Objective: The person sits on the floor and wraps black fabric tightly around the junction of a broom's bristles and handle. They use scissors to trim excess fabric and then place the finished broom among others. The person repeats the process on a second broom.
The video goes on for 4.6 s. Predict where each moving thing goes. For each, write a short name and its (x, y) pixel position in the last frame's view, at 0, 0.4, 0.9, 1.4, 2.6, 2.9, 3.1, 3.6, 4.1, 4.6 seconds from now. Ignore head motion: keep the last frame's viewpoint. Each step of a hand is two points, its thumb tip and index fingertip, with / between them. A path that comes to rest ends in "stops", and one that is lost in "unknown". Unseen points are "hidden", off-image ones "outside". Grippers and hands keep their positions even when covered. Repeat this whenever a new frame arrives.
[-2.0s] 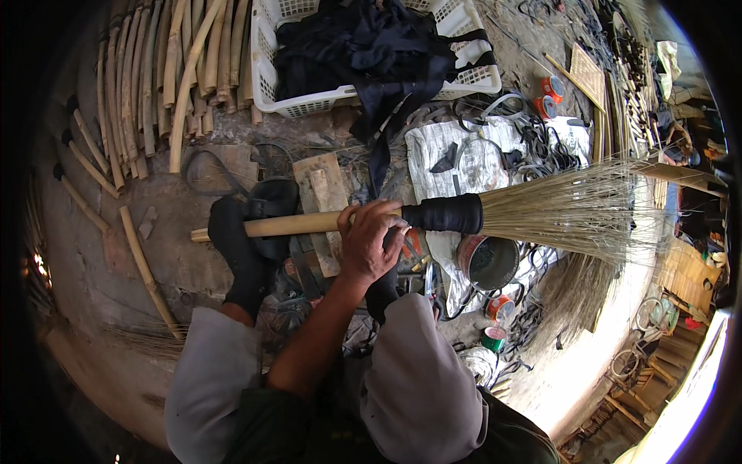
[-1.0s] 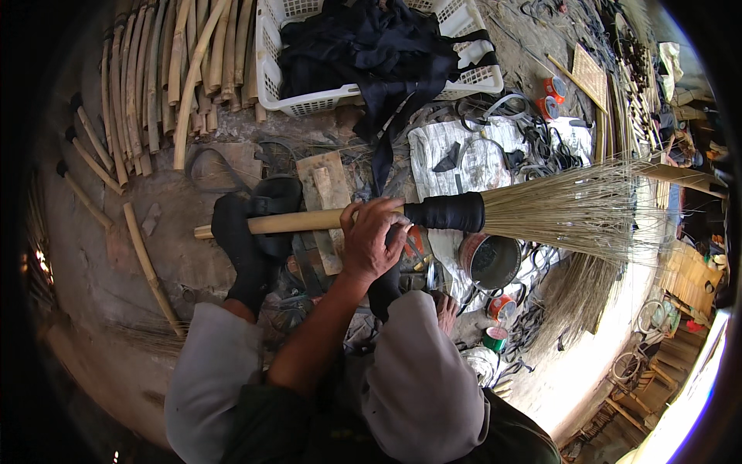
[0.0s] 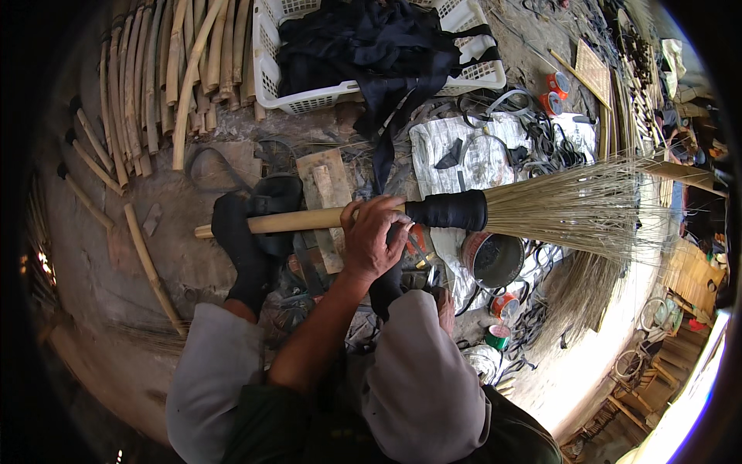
metal hammer: (434, 282) (431, 284) (426, 284) (420, 284) (458, 281) (450, 269) (450, 261) (445, 246) (443, 254) (451, 252)
left hand: (407, 225)/(403, 218) (408, 225)/(403, 219) (408, 224)/(402, 218) (408, 224)/(403, 219) (405, 220)/(403, 214) (405, 219)/(402, 213) (405, 219)/(404, 214) (404, 220)/(403, 213) (405, 221)/(402, 212) (393, 223)/(399, 199)
right hand: (424, 297)/(434, 290) (425, 289)/(437, 285) (421, 290)/(432, 287) (420, 291)/(428, 288) (444, 296)/(439, 291) (440, 282)/(437, 269) (440, 278)/(436, 264) stops

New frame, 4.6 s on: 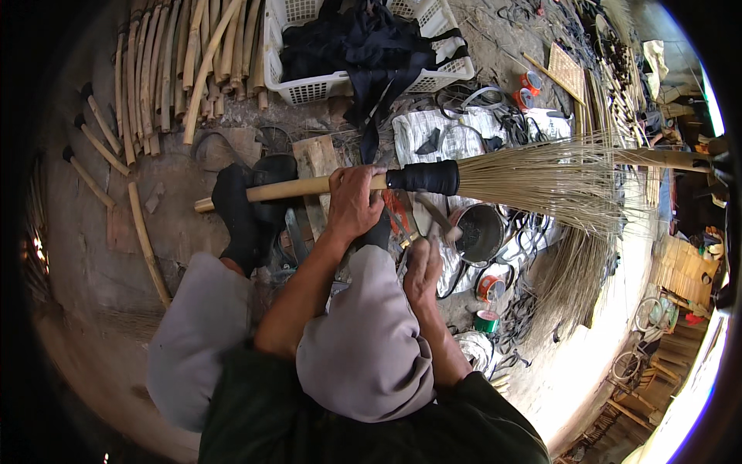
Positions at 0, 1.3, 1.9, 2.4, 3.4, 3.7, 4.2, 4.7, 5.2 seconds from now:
broom with bamboo handle and black fabric wrap: (424, 177) (425, 175) (401, 184) (396, 180) (401, 157) (401, 157) (414, 153) (413, 156) (414, 145)
metal hammer: (432, 229) (413, 244) (415, 263) (415, 263) hidden hidden (414, 270) (413, 275) (411, 276)
left hand: (377, 195)/(382, 171) (395, 194)/(395, 154) (377, 149)/(368, 135) (315, 191)/(284, 164) (400, 205)/(403, 198) (399, 198)/(400, 193) (410, 141)/(410, 137) (404, 142)/(400, 137) (409, 136)/(409, 132)
right hand: (419, 242)/(414, 236) (413, 261)/(415, 261) (448, 227)/(455, 225) (452, 224)/(456, 224) (423, 193)/(414, 200) (413, 190)/(404, 200) (402, 293)/(417, 292) (411, 295)/(424, 292) (414, 283)/(406, 298)

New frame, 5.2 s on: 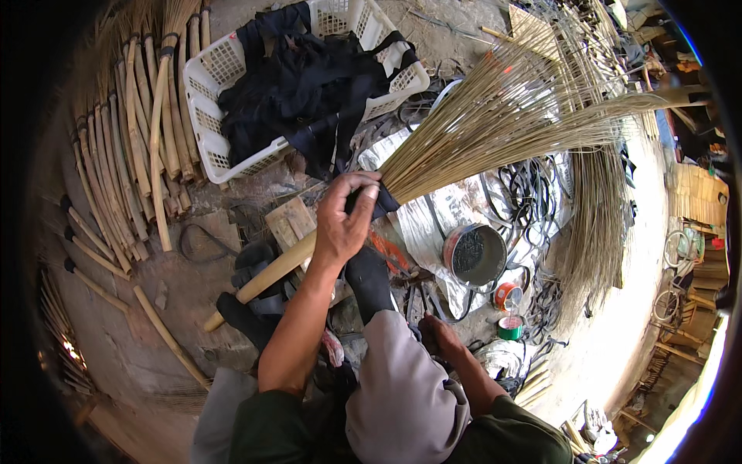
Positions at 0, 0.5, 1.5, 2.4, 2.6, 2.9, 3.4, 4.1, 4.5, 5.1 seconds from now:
broom with bamboo handle and black fabric wrap: (380, 197) (381, 196) (376, 198) (376, 193) (378, 193) (380, 194) (367, 199) (370, 200) (368, 202) (369, 211)
metal hammer: (424, 303) (430, 298) (428, 223) (423, 240) (485, 278) (475, 263) (430, 274) (437, 301) (437, 301) hidden
left hand: (372, 188)/(371, 183) (385, 199)/(384, 191) (385, 203)/(385, 198) (399, 214)/(362, 185) (398, 215)/(362, 188) (397, 217)/(363, 188) (316, 215)/(294, 192) (325, 261)/(299, 235) (316, 251)/(297, 235) (388, 269)/(387, 259)
right hand: (427, 313)/(423, 329) (429, 318)/(429, 333) (434, 258)/(435, 266) (432, 275)/(431, 286) (439, 286)/(436, 281) (437, 287)/(435, 286) (432, 293)/(428, 305) (457, 247)/(465, 244) (462, 245)/(470, 243) (395, 256)/(389, 261)

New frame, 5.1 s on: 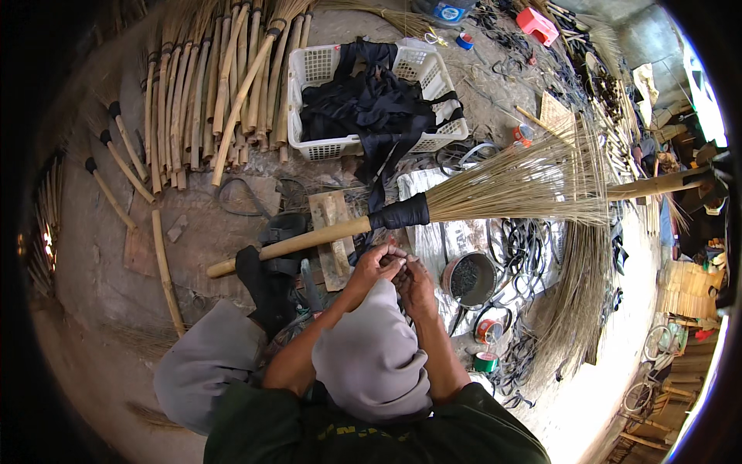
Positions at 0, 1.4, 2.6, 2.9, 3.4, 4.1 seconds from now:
metal hammer: hidden (419, 315) (427, 312) (440, 256) (412, 230) (445, 237)
left hand: (401, 264)/(402, 257) (361, 201)/(357, 195) (388, 212)/(388, 210) (394, 220)/(393, 216) (394, 225)/(393, 221) (401, 240)/(391, 210)
right hand: (408, 258)/(402, 260) (408, 330)/(422, 328) (424, 327)/(417, 334) (437, 287)/(434, 297) (421, 257)/(427, 260) (432, 264)/(435, 262)

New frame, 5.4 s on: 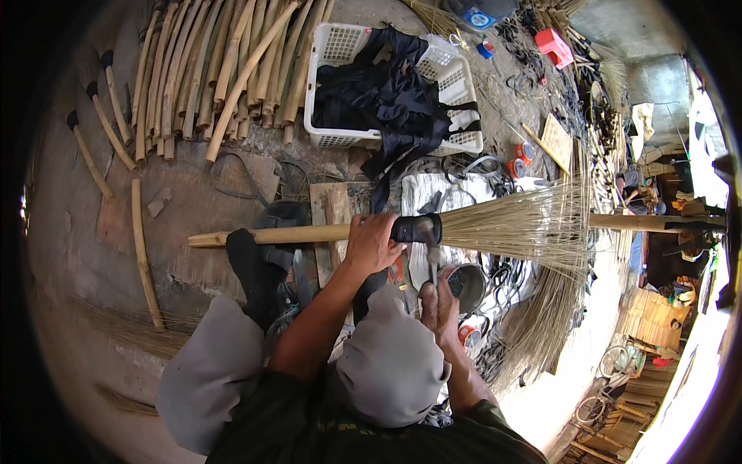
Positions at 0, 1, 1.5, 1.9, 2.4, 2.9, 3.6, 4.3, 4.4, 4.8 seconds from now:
broom with bamboo handle and black fabric wrap: (415, 229) (406, 213) (404, 217) (410, 218) (489, 80) (204, 83) (84, 121) (74, 103) stops
left hand: (401, 244)/(396, 213) (297, 232)/(293, 212) (289, 230)/(283, 207) (264, 238)/(256, 219) (211, 139)/(196, 136) (215, 281)/(209, 280) (150, 211)/(152, 222) (261, 304)/(264, 302) (259, 315)/(262, 308) (165, 280)/(168, 258)
right hand: (423, 290)/(425, 288) (448, 333)/(442, 329) (465, 363)/(473, 348) (490, 354)/(490, 334) (486, 345)/(484, 323) (488, 329)/(482, 309) (500, 311)/(494, 299) (486, 309)/(483, 294) (478, 311)/(478, 293) (465, 365)/(478, 332)

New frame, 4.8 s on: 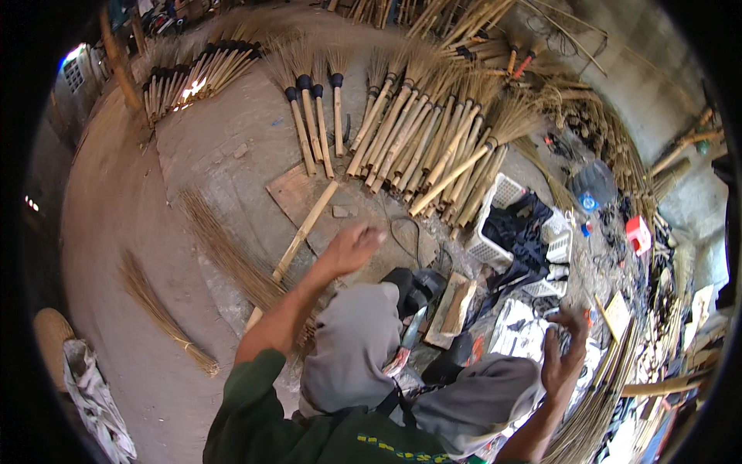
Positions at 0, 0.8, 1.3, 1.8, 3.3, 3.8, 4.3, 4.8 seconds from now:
left hand: (384, 243)/(381, 238) (455, 303)/(450, 282) (448, 302)/(441, 281) (446, 303)/(439, 281) (451, 223)/(434, 216) (347, 310)/(344, 315) (384, 282)/(382, 284) (380, 281)/(377, 285)
right hand: (553, 331)/(561, 316) (549, 453)/(580, 406) (540, 441)/(563, 403) (521, 430)/(537, 400) (532, 306)/(529, 302) (529, 303)/(527, 296) (535, 313)/(533, 307) (546, 321)/(545, 317)

